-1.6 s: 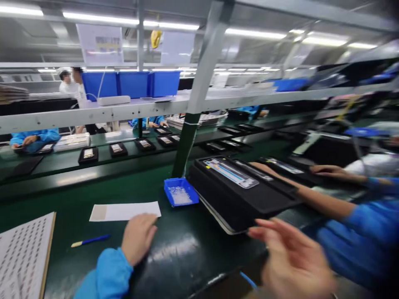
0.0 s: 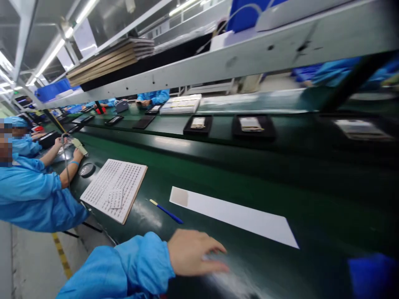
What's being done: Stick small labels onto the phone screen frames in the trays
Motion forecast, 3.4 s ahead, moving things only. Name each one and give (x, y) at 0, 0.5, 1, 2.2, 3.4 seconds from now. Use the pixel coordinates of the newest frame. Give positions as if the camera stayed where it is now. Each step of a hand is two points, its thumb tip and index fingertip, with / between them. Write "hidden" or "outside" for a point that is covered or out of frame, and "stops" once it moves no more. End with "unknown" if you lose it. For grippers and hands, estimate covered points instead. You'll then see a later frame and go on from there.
blue pen-like pick tool: (166, 212) (150, 203) (109, 193) (110, 193) (134, 192)
black tweezers: hidden hidden hidden (130, 214) (174, 234)
small label sheet: (115, 199) (115, 199) (115, 199) (117, 207) (148, 212)
left hand: (225, 271)/(223, 251) (148, 208)/(148, 202) (113, 199)/(110, 192) (113, 197)/(113, 195) (142, 200)/(143, 199)

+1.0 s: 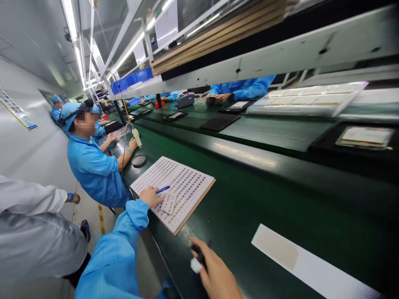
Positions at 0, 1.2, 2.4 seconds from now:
blue pen-like pick tool: (160, 191) (162, 192) (203, 209)
black tweezers: hidden (182, 226) outside
small label sheet: (168, 203) (168, 211) (224, 247)
left hand: (162, 199)/(159, 190) (163, 197)/(162, 195) (209, 221)/(209, 220)

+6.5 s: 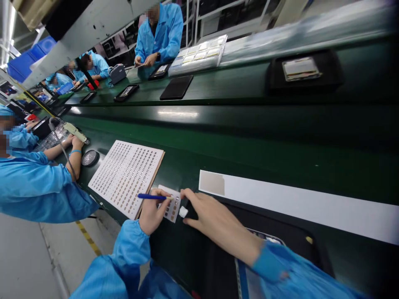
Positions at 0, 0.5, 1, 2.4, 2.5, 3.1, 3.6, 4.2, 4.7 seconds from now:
blue pen-like pick tool: (155, 197) (159, 194) (168, 200) (243, 224) (252, 225) (221, 216) (217, 219) (256, 243) (261, 246)
black tweezers: (184, 204) (181, 206) (219, 234) outside outside hidden (303, 265) (335, 292) (332, 292)
left hand: (169, 197)/(166, 196) (171, 199)/(170, 198) (187, 203)/(176, 202) (296, 247)/(249, 226) (301, 246)/(249, 223) (257, 231)/(233, 221) (242, 232)/(232, 225) (285, 260)/(274, 251) (286, 261)/(281, 254)
right hand: (192, 217)/(183, 203) (189, 214)/(174, 200) (199, 221)/(208, 220) (332, 276)/(343, 273) outside unknown

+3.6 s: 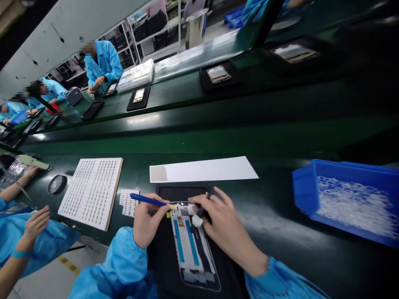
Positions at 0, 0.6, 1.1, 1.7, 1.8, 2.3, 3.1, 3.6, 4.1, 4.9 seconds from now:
blue pen-like pick tool: (153, 202) (175, 208) (178, 210) (187, 218) (179, 222) (185, 213) (195, 234) (161, 176) (185, 179) (185, 181)
black tweezers: (201, 212) (214, 221) (213, 222) (214, 219) (214, 220) (212, 222) (220, 225) (210, 163) (210, 157) (203, 160)
left hand: (167, 205)/(163, 202) (188, 213)/(185, 209) (189, 213)/(188, 210) (195, 218)/(196, 215) (192, 218)/(191, 216) (193, 215)/(192, 214) (178, 218)/(187, 209) (159, 177)/(167, 173) (178, 175)/(188, 171) (176, 175)/(189, 172)
right hand: (205, 211)/(188, 204) (202, 217)/(197, 212) (202, 216)/(197, 212) (203, 218)/(197, 211) (203, 217)/(197, 212) (205, 217)/(198, 212) (209, 215)/(205, 207) (198, 157)/(198, 161) (196, 154)/(202, 158) (190, 156)/(199, 162)

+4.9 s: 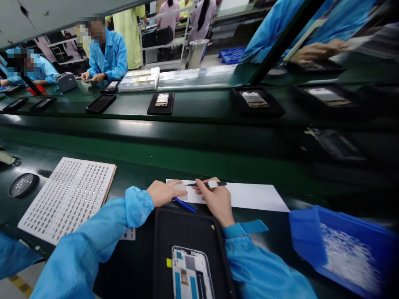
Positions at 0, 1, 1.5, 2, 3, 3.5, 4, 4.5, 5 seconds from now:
blue pen-like pick tool: (183, 203) (182, 203) (181, 201) (188, 204) (198, 234) (199, 234) (201, 239) (201, 237) outside
black tweezers: (207, 184) (206, 184) (212, 184) (252, 281) (240, 272) (239, 272) (246, 278) (235, 273) outside
black tray with phone screen frame: (191, 266) (191, 266) (191, 266) (191, 266) (191, 266) (191, 266) (191, 266) (191, 266) outside
left hand: (173, 195)/(187, 193) (173, 196)/(186, 193) (175, 196)/(186, 193) (191, 213)/(187, 211) (190, 243)/(185, 246) (191, 243)/(185, 247) (191, 248)/(187, 245) (192, 247)/(187, 245) outside/(148, 263)
right hand: (195, 178)/(201, 185) (195, 178)/(201, 185) (203, 176)/(208, 183) (225, 260)/(226, 273) (219, 254)/(216, 267) (218, 254)/(215, 267) (220, 257)/(220, 272) (214, 258)/(217, 270) (252, 289)/(238, 280)

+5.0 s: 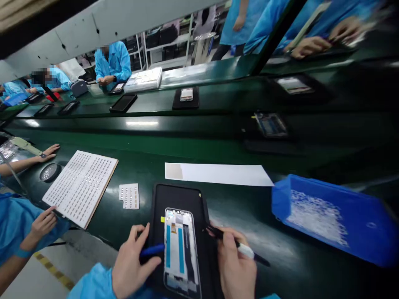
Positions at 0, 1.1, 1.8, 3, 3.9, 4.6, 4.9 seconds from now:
blue pen-like pick tool: (152, 251) (122, 186) (127, 187) (144, 193) (151, 192) (154, 196) (162, 199)
black tweezers: (238, 246) hidden (141, 201) (195, 208) (217, 215) (185, 262) (204, 218)
black tray with phone screen frame: (182, 247) (144, 128) stops
black tray with phone screen frame: hidden hidden (179, 223) (179, 223) (184, 230) (178, 236) (180, 240)
left hand: (150, 249)/(148, 222) (125, 185)/(126, 188) (132, 191)/(132, 188) (159, 197)/(147, 192) (166, 197)/(154, 192) (165, 202)/(157, 194) (171, 204)/(169, 200)

